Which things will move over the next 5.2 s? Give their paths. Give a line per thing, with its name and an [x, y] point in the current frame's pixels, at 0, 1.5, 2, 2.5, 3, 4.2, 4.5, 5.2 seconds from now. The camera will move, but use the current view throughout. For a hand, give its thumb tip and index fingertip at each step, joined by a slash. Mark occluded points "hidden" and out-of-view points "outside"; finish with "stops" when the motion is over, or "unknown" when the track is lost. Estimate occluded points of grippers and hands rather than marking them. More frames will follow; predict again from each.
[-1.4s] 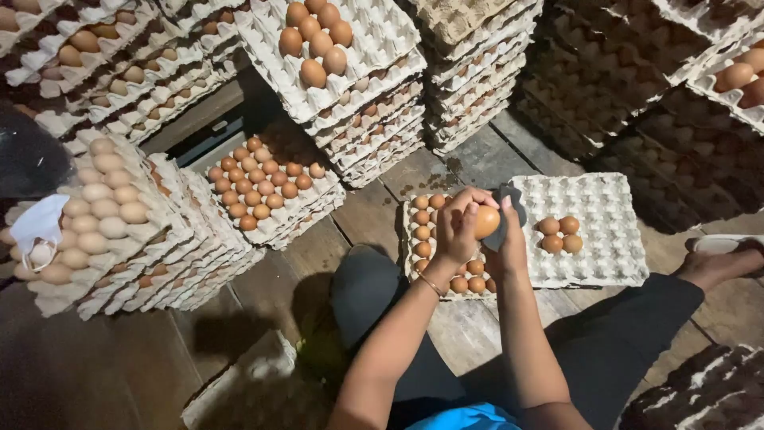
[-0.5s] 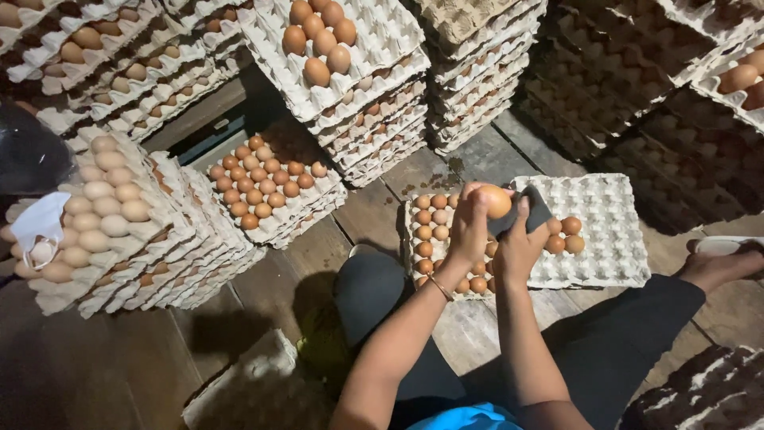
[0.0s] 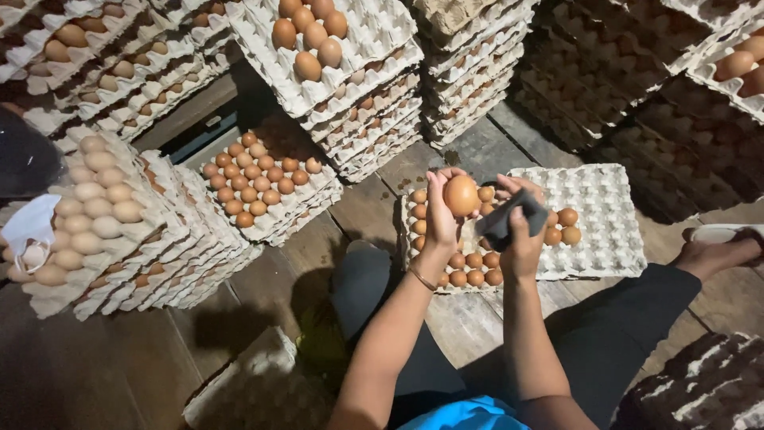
dark gray scouring pad: [511, 220] [510, 230] [502, 226] [513, 223] [515, 219] [517, 212] [498, 210] [520, 213]
brown egg: [461, 195] [487, 209] [485, 216] [483, 222] [487, 228] [490, 217] [495, 217] [506, 215]
left hand: [427, 168]/[463, 174] [486, 187]/[485, 190] [493, 188]/[496, 193] [479, 182]/[496, 197] [478, 185]/[503, 205] [493, 194]/[496, 195] [486, 187]/[481, 189] [498, 195]/[492, 198]
right hand: [516, 205]/[506, 175] [510, 212]/[509, 188] [493, 218]/[499, 193] [510, 204]/[508, 209] [522, 202]/[513, 213] [522, 196]/[507, 217] [499, 193]/[500, 187] [525, 198]/[511, 213]

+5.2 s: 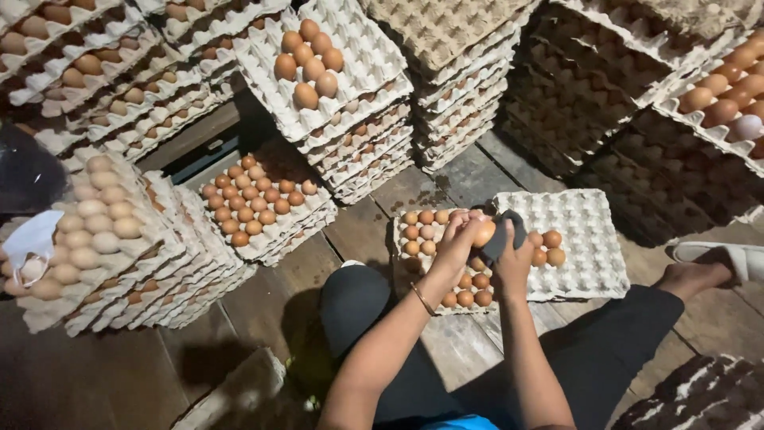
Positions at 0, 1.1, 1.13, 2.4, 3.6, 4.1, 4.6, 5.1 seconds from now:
dark gray scouring pad: [503, 234] [565, 261] [567, 262] hidden [470, 241] [485, 235] [467, 229] [476, 213]
brown egg: [481, 232] [575, 248] [576, 246] stops
light brown egg: hidden hidden hidden hidden [429, 229] [478, 211] [453, 218] [461, 229]
left hand: [482, 216]/[477, 219] [464, 229]/[464, 218] [464, 229]/[464, 218] [433, 225]/[432, 221] [429, 218]/[427, 217] [466, 200]/[484, 200] [453, 206]/[464, 209] [452, 208]/[460, 206]
right hand: [507, 220]/[495, 233] [565, 246]/[581, 243] [563, 246]/[580, 242] [443, 259]/[460, 257] [473, 231]/[482, 217] [473, 247]/[477, 220] [468, 237]/[461, 215] [484, 218]/[480, 195]

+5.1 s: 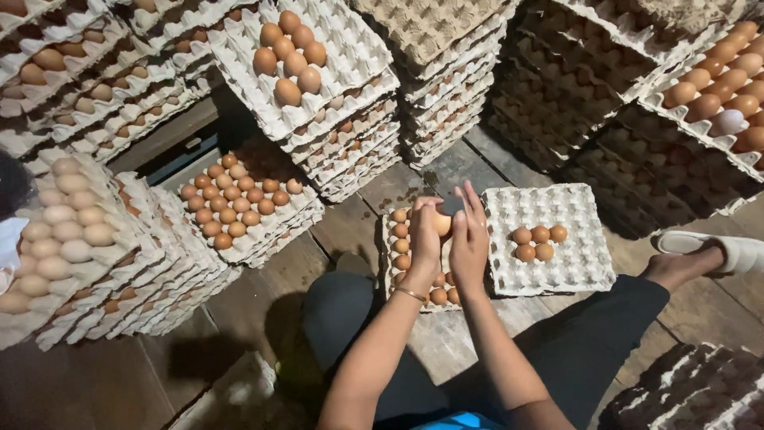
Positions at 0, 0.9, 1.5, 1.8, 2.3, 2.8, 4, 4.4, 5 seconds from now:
dark gray scouring pad: [452, 207] [455, 234] [468, 216] [461, 222] [448, 215] [445, 211] [476, 229] [478, 211] [469, 213]
light brown egg: [439, 223] [440, 213] [450, 225] [449, 214] [440, 228] [436, 227] [430, 213] [460, 202] [457, 204]
left hand: [430, 202]/[438, 200] [434, 200]/[447, 199] [453, 207]/[457, 204] [440, 204]/[462, 203] [447, 205]/[442, 216] [433, 203]/[437, 210] [425, 199]/[428, 194] [454, 198]/[468, 189] [455, 187]/[457, 199]
right hand: [461, 212]/[456, 188] [458, 241]/[466, 220] [472, 224]/[471, 215] [455, 233]/[455, 224] [457, 220]/[455, 213] [458, 214]/[453, 206] [480, 250]/[479, 242] [480, 223]/[482, 210] [476, 218]/[476, 212]

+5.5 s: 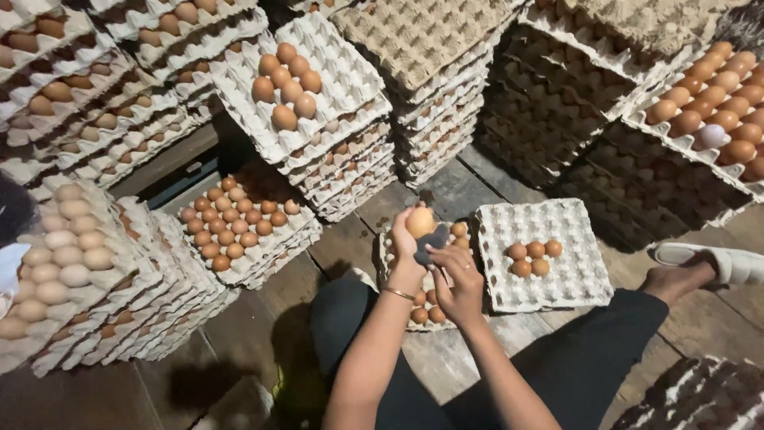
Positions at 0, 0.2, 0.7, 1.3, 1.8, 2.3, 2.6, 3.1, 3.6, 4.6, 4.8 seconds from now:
dark gray scouring pad: [431, 245] [464, 253] [445, 217] [486, 246] [482, 255] [467, 228] [467, 223] [455, 222] [442, 222] hidden hidden
light brown egg: [420, 222] [418, 218] [437, 230] [442, 206] [455, 209] [456, 225] [457, 235] [447, 237] [436, 240] hidden hidden
left hand: [413, 211]/[423, 207] [405, 206]/[420, 199] [430, 213]/[439, 210] [424, 199]/[431, 191] [434, 201]/[451, 188] [461, 214]/[473, 216] [452, 221]/[462, 226] [438, 215]/[452, 222] [427, 227]/[423, 222] [436, 218]/[435, 233] [433, 217]/[436, 234]
right hand: [429, 262]/[426, 259] [474, 268]/[472, 263] [454, 221]/[450, 215] [510, 253]/[512, 243] [494, 248]/[505, 231] [470, 250]/[474, 208] [480, 226]/[466, 208] [454, 247]/[435, 222] [459, 211]/[427, 219] [434, 237]/[415, 223] [449, 220]/[426, 210]

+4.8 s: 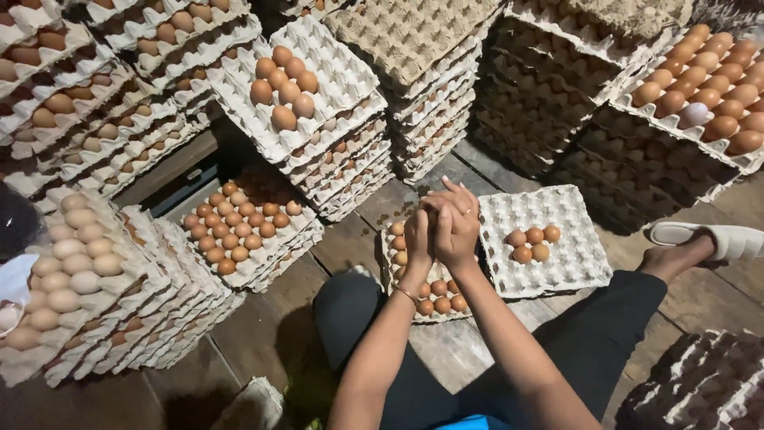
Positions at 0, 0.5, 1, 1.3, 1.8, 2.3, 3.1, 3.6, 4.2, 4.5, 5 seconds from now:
dark gray scouring pad: hidden [444, 189] [470, 225] [483, 243] [501, 268] [553, 272] hidden hidden [489, 238] [480, 253] [473, 240]
light brown egg: hidden [446, 202] [426, 193] [421, 195] [497, 240] [557, 254] stops
brown egg: hidden hidden hidden hidden hidden hidden hidden [439, 242] [469, 210] [448, 219] [453, 224]
left hand: [430, 210]/[434, 227] [451, 212]/[433, 193] [417, 194]/[420, 194] [405, 194]/[426, 194] [496, 254]/[496, 227] [468, 242]/[464, 214] [438, 214]/[427, 189] [441, 214]/[434, 196] [460, 204]/[464, 202] [446, 203]/[448, 203] [453, 213]/[462, 242]
right hand: [446, 209]/[423, 201] [465, 171]/[438, 179] [431, 206]/[442, 183] [456, 231]/[444, 229] [501, 245]/[508, 228] [551, 258]/[564, 247] [445, 265]/[441, 246] [431, 245]/[439, 243] [491, 223]/[498, 201] [479, 260]/[507, 221] [468, 225]/[458, 215]

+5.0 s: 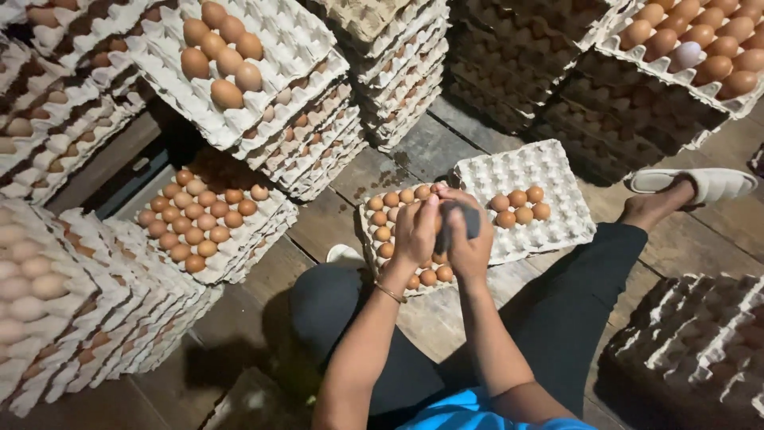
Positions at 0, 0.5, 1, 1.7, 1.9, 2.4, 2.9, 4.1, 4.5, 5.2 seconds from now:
dark gray scouring pad: [458, 222] [451, 225] [440, 225] [454, 223] [473, 216] [457, 231] [485, 218] [471, 232] [479, 214] [499, 214]
brown egg: [435, 201] [441, 208] [435, 206] [446, 198] [449, 214] [456, 207] [459, 223] [453, 219] [450, 220] [462, 221]
left hand: [435, 193]/[447, 222] [426, 196]/[448, 206] [418, 193]/[439, 209] [433, 192]/[445, 192] [450, 207]/[458, 201] [450, 215]/[455, 194] [461, 242]/[462, 202] [451, 239]/[459, 204] [457, 221]/[462, 200] [476, 236]/[470, 202]
right hand: [453, 207]/[440, 194] [439, 212]/[433, 191] [420, 221]/[428, 187] [436, 219]/[444, 172] [470, 192]/[450, 191] [438, 230]/[455, 181] [486, 197]/[477, 223] [472, 211]/[468, 210] [478, 196]/[470, 215] [494, 192]/[499, 169]

